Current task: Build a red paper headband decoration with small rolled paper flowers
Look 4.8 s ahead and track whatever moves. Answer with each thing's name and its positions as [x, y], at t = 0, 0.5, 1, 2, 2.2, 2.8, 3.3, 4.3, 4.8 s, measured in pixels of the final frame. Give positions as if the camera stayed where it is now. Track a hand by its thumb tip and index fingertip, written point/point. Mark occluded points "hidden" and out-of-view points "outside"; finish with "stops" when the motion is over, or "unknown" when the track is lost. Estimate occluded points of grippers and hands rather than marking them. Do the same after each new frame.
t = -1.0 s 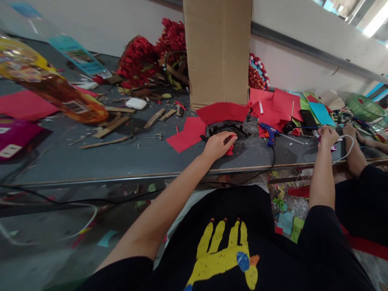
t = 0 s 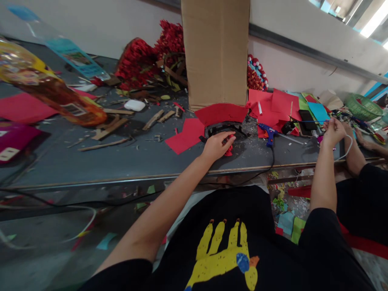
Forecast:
thin blue paintbrush: [314, 122] [308, 122] [301, 125] [249, 138] [242, 143] [225, 147] [217, 141] [233, 132] [234, 127]
small black paint cup: [287, 128] [287, 128] [289, 128] [224, 144] [214, 149] [211, 152] [212, 154] [210, 150] [208, 148]
wooden-handled brush: [290, 112] [290, 112] [291, 111] [209, 119] [194, 128] [191, 137] [193, 137] [203, 116] [199, 115]
left hand: [235, 138]/[236, 134] [231, 137]/[235, 134] [232, 137]/[235, 135] [230, 156]/[222, 135] [223, 157]/[215, 139] [219, 160]/[213, 142] [219, 161]/[213, 144] [220, 158]/[209, 140] [220, 157]/[210, 141]
right hand: [333, 119]/[330, 118] [313, 117]/[314, 115] [283, 132]/[298, 125] [222, 156]/[235, 128] [219, 159]/[231, 131] [221, 150]/[216, 153] [207, 142]/[213, 149] [237, 115]/[236, 127] [237, 116]/[235, 123]

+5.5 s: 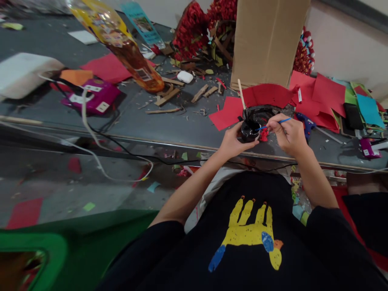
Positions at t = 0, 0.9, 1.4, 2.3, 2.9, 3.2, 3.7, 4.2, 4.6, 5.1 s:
thin blue paintbrush: [273, 124] [283, 122] [277, 121] [277, 118] [278, 119] [283, 113] [287, 109] [291, 109] [293, 108] [287, 107]
right hand: [271, 123]/[266, 131] [286, 118]/[282, 116] [280, 117]/[280, 115] [274, 115]/[278, 115] [278, 113]/[280, 112] [288, 105]/[285, 101] [295, 105]/[292, 101] [297, 102]/[295, 101] [301, 100]/[298, 99] [294, 100]/[293, 97]

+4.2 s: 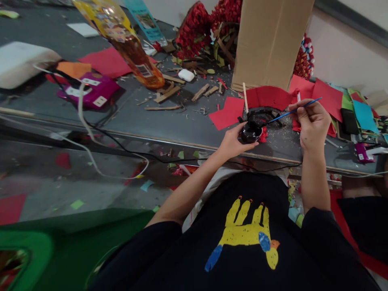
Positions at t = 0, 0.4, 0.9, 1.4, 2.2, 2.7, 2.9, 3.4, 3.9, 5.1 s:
thin blue paintbrush: [290, 112] [293, 111] [287, 110] [291, 107] [286, 113] [283, 116] [281, 118] [268, 128] [264, 135] [269, 143]
right hand: [297, 105]/[295, 105] [301, 104]/[298, 103] [294, 104]/[293, 101] [298, 103]/[296, 97] [291, 107]/[289, 106] [287, 114]/[283, 111] [285, 116]/[278, 115] [272, 129]/[260, 127] [268, 136]/[255, 135] [271, 149]/[262, 148]

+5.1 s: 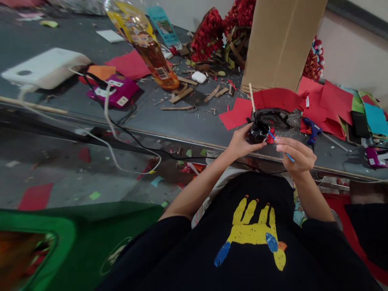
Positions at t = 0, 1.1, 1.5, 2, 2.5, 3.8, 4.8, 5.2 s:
thin blue paintbrush: [279, 144] [276, 133] [276, 131] [278, 129] [272, 128] [281, 129] [298, 116] [310, 112]
wooden-handled brush: [252, 100] [254, 102] [255, 104] [254, 103] [255, 104] [256, 109] [260, 99] [261, 98]
right hand: [280, 150]/[272, 149] [282, 134]/[268, 132] [276, 132]/[268, 132] [281, 130]/[268, 129] [274, 127]/[265, 128] [281, 127]/[278, 127] [308, 110]/[305, 110] [315, 107]/[315, 104]

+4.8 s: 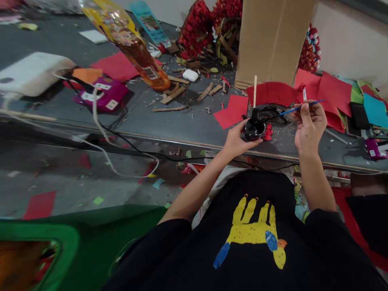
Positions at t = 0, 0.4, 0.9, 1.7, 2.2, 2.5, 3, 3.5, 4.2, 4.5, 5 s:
thin blue paintbrush: [295, 110] [306, 105] [307, 103] [306, 103] [305, 104] [301, 105] [300, 107] [291, 110] [284, 115] [287, 116] [291, 113]
right hand: [305, 103]/[302, 104] [312, 100]/[311, 97] [317, 95]/[316, 94] [317, 97]/[317, 94] [316, 99]/[312, 93] [313, 101]/[309, 93] [311, 104]/[307, 97] [297, 106]/[294, 105] [288, 111]/[285, 109] [290, 113]/[289, 111] [299, 107]/[295, 106]

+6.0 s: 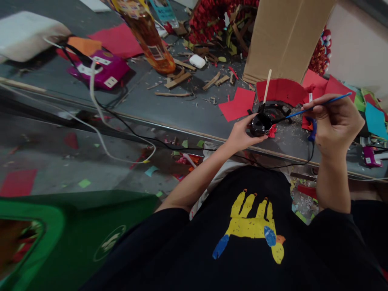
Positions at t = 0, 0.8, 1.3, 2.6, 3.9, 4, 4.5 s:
thin blue paintbrush: [307, 109] [314, 106] [303, 111] [311, 114] [309, 116] [310, 115] [314, 115]
right hand: [314, 103]/[312, 103] [327, 98]/[328, 97] [313, 106]/[312, 104] [322, 110]/[321, 106] [318, 110]/[318, 110] [319, 110]/[320, 110] [324, 108]/[327, 110]

